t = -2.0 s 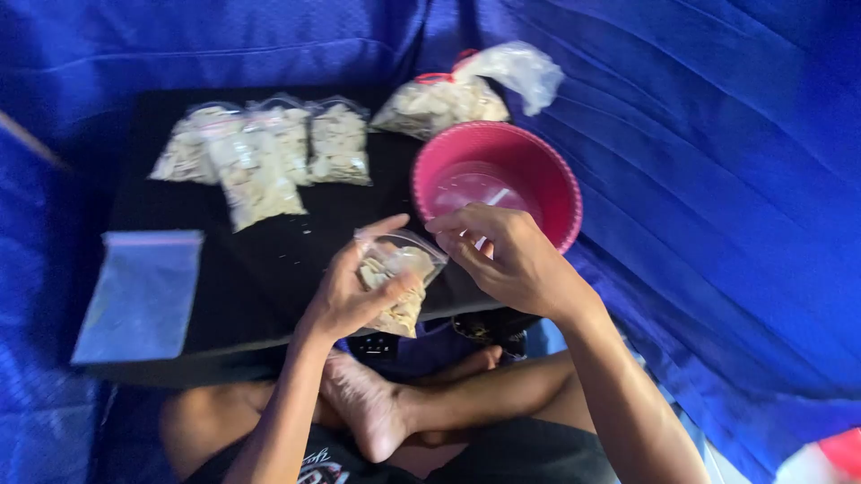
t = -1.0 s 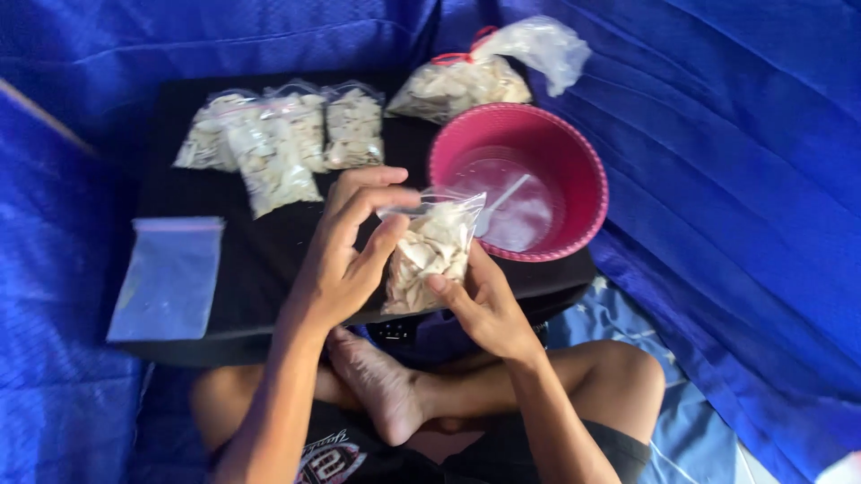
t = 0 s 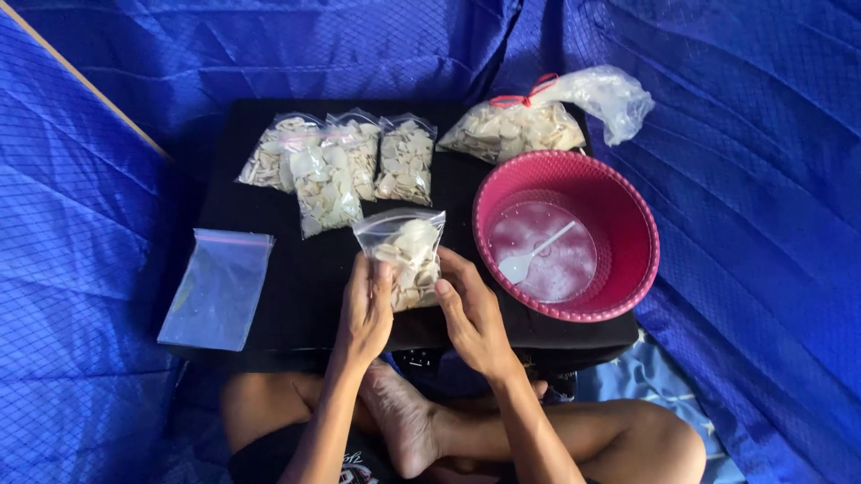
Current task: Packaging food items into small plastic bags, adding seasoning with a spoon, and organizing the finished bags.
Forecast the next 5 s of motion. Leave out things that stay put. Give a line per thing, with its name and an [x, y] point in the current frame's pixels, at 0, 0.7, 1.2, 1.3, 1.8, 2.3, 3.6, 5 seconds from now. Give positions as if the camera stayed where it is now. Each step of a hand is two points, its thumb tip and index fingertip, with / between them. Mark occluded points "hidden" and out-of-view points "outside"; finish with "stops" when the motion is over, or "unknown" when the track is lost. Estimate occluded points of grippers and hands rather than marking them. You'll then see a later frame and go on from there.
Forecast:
small zip bag of chips: [404, 258] [422, 273] [411, 281] [409, 284] [397, 292] [398, 290] [403, 290] [383, 258]
left hand: [386, 269]/[396, 260] [393, 283]/[399, 270] [387, 285]/[392, 275] [386, 286]/[392, 279] [375, 294]/[383, 289] [372, 290]/[381, 278] [382, 288]/[387, 285] [366, 255]/[364, 232]
right hand: [442, 283]/[430, 250] [449, 304]/[442, 273] [446, 299]/[427, 277] [448, 298]/[427, 278] [432, 296]/[414, 289] [431, 294]/[414, 304] [430, 287]/[423, 317] [444, 289]/[418, 279]

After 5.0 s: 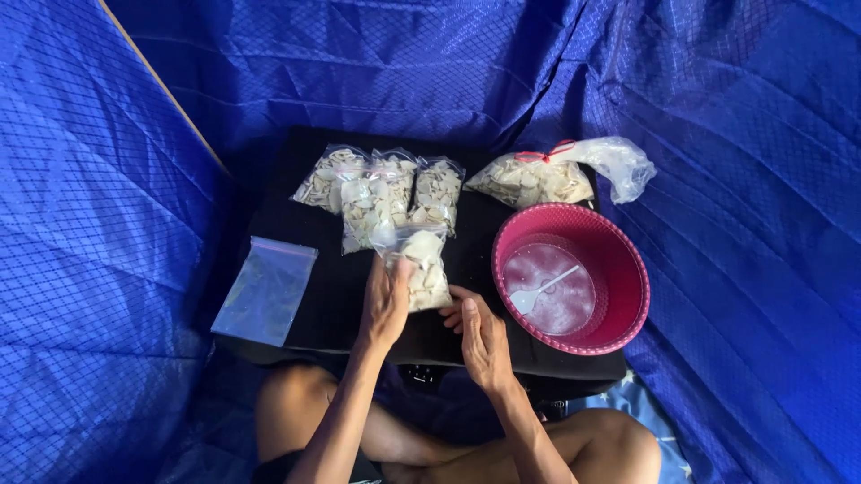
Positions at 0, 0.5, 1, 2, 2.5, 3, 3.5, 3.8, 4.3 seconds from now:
small zip bag of chips: [417, 269] [421, 273] [420, 275] [422, 277] [417, 280] [415, 275] [414, 271] [431, 280] [468, 304]
white plastic spoon: [542, 289] [542, 289] [542, 289] [542, 289] [542, 289] [542, 289] [542, 289] [542, 289] [533, 307]
left hand: [405, 264]/[401, 245] [428, 283]/[411, 254] [434, 285]/[415, 253] [436, 287]/[418, 256] [427, 284]/[415, 254] [432, 279]/[413, 252] [430, 277]/[413, 250] [439, 285]/[432, 253] [480, 313]/[470, 273]
right hand: [473, 300]/[447, 290] [464, 307]/[447, 294] [471, 312]/[479, 265] [502, 312]/[506, 282] [471, 324]/[468, 327] [472, 326]/[463, 308] [473, 331]/[463, 316] [532, 344]/[525, 314] [554, 300]/[546, 292]

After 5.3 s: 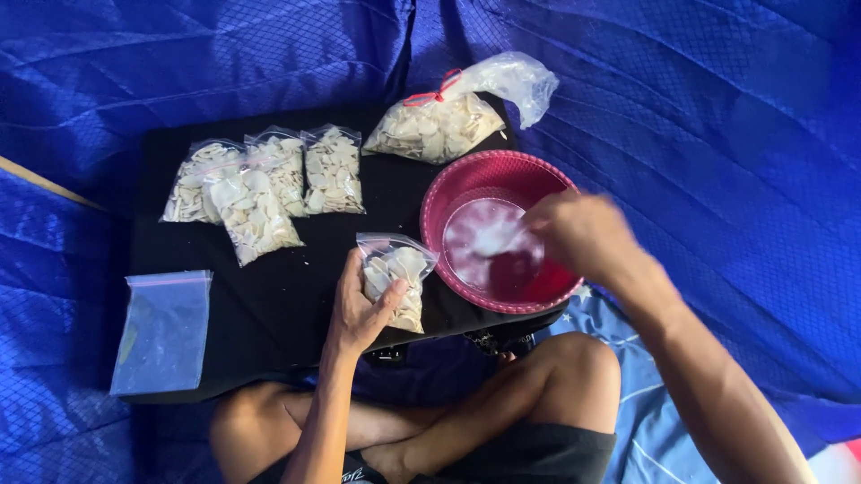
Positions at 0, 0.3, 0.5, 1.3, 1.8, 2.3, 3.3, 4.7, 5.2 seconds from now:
small zip bag of chips: [394, 281] [392, 280] [394, 281] [361, 281] [363, 283] [366, 291] [371, 299] [387, 271] [376, 287]
white plastic spoon: [503, 235] [549, 218] [541, 208] [522, 210] [499, 223] [489, 222] [401, 229] [429, 259] [463, 227]
pink plastic bowl: [503, 231] [503, 231] [503, 231] [450, 203] [430, 219] [409, 236] stops
left hand: [408, 286]/[389, 245] [406, 285]/[386, 246] [406, 284]/[389, 246] [375, 283]/[355, 241] [383, 287]/[363, 249] [384, 291]/[372, 263] [389, 298]/[378, 272] [405, 269]/[394, 246] [400, 288]/[387, 262]
right hand: [542, 234]/[534, 232] [579, 222]/[585, 217] [554, 222]/[566, 210] [528, 210]/[538, 198] [505, 230]/[520, 219] [496, 228]/[541, 174] [463, 243]/[440, 234] [484, 260]/[476, 254] [506, 219]/[499, 215]

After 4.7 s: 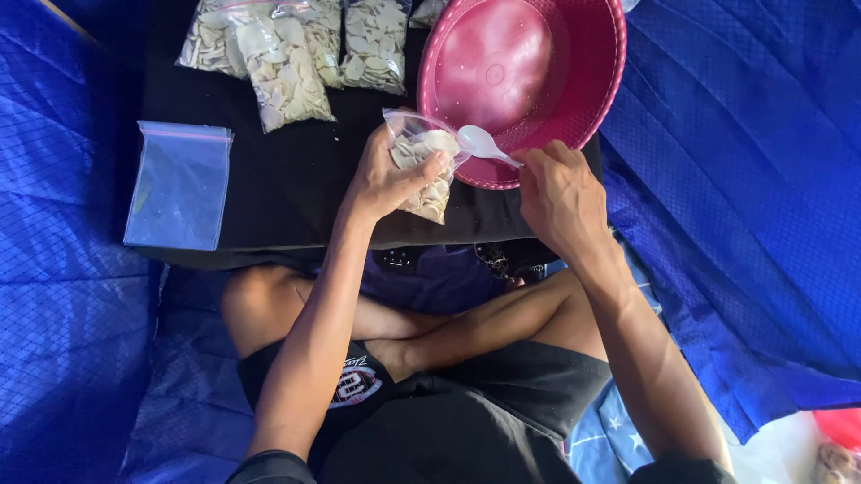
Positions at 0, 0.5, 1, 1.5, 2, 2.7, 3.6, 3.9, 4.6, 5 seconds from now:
small zip bag of chips: [424, 165] [411, 180] [411, 183] [414, 183] [414, 174] [379, 187] [377, 204] [353, 171] [366, 164] [366, 167]
white plastic spoon: [487, 148] [539, 109] [497, 146] [478, 149] [498, 107] [494, 137] [512, 137] stops
left hand: [445, 165]/[434, 139] [438, 184]/[424, 155] [436, 186]/[425, 159] [437, 184]/[428, 158] [444, 169]/[426, 136] [405, 168]/[388, 131] [396, 191]/[385, 151] [368, 159]/[350, 116] [330, 140]/[345, 118] [320, 142]/[342, 123]
right hand: [527, 172]/[519, 166] [568, 125]/[562, 119] [532, 164]/[517, 154] [517, 166]/[503, 152] [546, 137]/[536, 111] [525, 161]/[517, 139] [376, 253]/[399, 205] [341, 217]/[368, 200] [375, 198]/[377, 176] [377, 201]/[377, 173]

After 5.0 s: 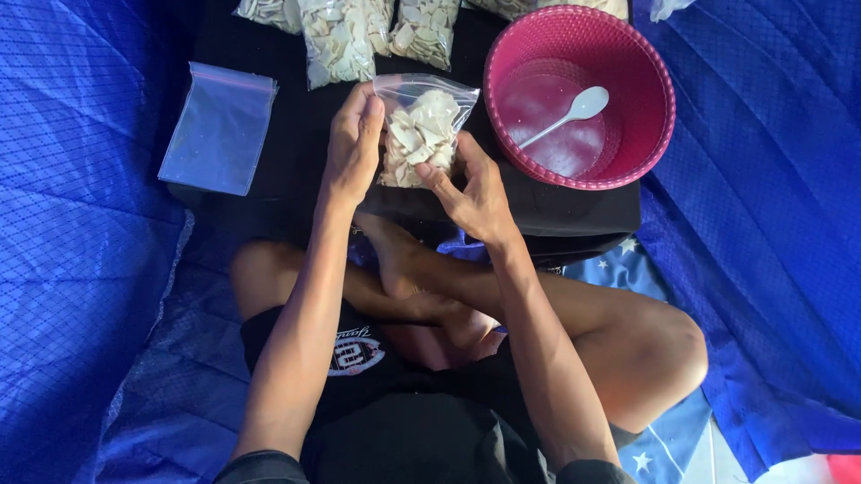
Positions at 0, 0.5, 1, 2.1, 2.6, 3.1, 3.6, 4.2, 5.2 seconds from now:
small zip bag of chips: [421, 132] [422, 131] [420, 145] [423, 57] [460, 55] stops
large bag of chips with red tie: [538, 4] [538, 4] [538, 4] [538, 4] [538, 4] [538, 4] [570, 16] outside [398, 142]
left hand: [380, 100]/[401, 88] [385, 106]/[404, 90] [415, 125]/[411, 75] [389, 44]/outside [434, 42]/[428, 13] [483, 35]/outside [550, 28]/[561, 3] outside [409, 132]/[387, 164]
right hand: [423, 171]/[428, 143] [425, 171]/[429, 139] [419, 176]/[424, 155] [420, 93]/[441, 77] [466, 165]/[474, 118] [508, 182]/[516, 151] [583, 16]/outside outside [447, 154]/[437, 140]

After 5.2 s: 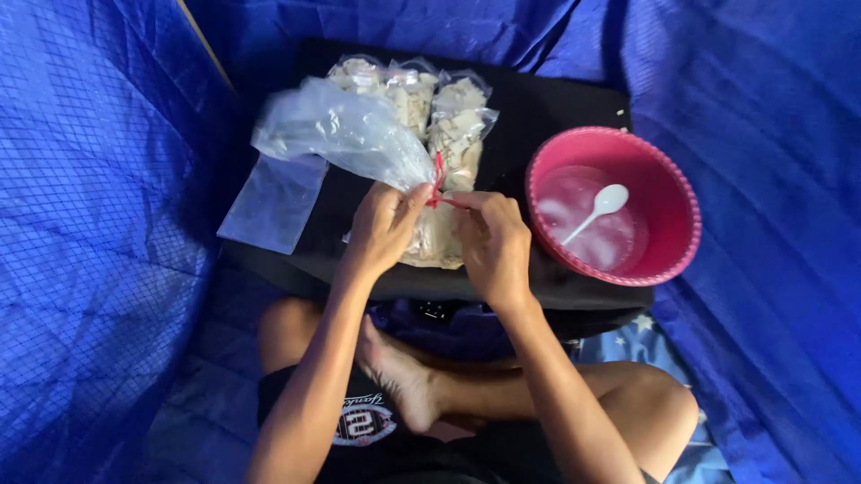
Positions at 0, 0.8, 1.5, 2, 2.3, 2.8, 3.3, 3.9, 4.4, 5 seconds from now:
large bag of chips with red tie: [420, 202] [455, 179] [460, 183] [457, 188] [456, 194] [463, 191] [468, 194] [480, 188] [490, 188] [492, 187]
left hand: [430, 195]/[411, 223] [418, 206]/[417, 207] [418, 198]/[419, 215] [417, 200]/[415, 219] [416, 203]/[415, 225] [415, 218]/[420, 208] [412, 219]/[419, 219] [420, 206]/[392, 199] [434, 204]/[427, 201] [449, 223]/[456, 223]
right hand: [459, 211]/[451, 199] [448, 205]/[454, 211] [460, 215]/[461, 224] [452, 219]/[451, 217] [451, 216]/[451, 215] [446, 218]/[449, 214] [448, 223]/[451, 226] [450, 225]/[453, 228] stops

